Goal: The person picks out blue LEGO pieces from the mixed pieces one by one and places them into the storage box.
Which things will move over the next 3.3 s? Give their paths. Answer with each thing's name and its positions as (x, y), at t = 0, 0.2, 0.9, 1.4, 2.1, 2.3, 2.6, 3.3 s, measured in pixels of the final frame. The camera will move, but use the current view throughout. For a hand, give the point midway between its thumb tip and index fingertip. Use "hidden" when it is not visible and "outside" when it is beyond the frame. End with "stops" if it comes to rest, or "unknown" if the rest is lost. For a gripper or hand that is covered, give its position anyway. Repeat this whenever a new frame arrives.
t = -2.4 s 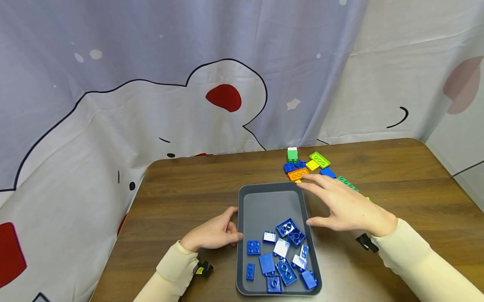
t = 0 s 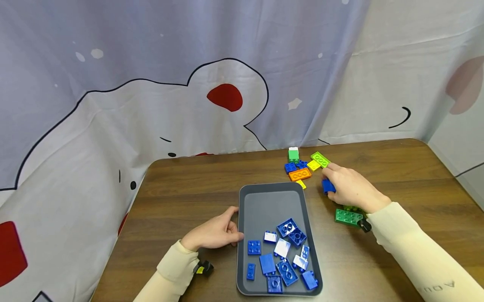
smooth blue square tile: (328, 186) (324, 188) (303, 201) (297, 208) (293, 210) stops
right hand: (321, 186) (316, 187) (296, 201) (290, 208) (282, 210) (283, 210) (287, 204) unknown

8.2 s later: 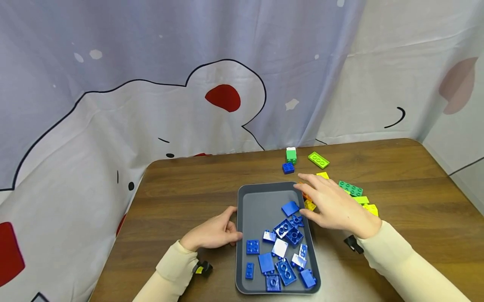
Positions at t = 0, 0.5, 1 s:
right hand: (294, 197) (291, 178) (284, 172)

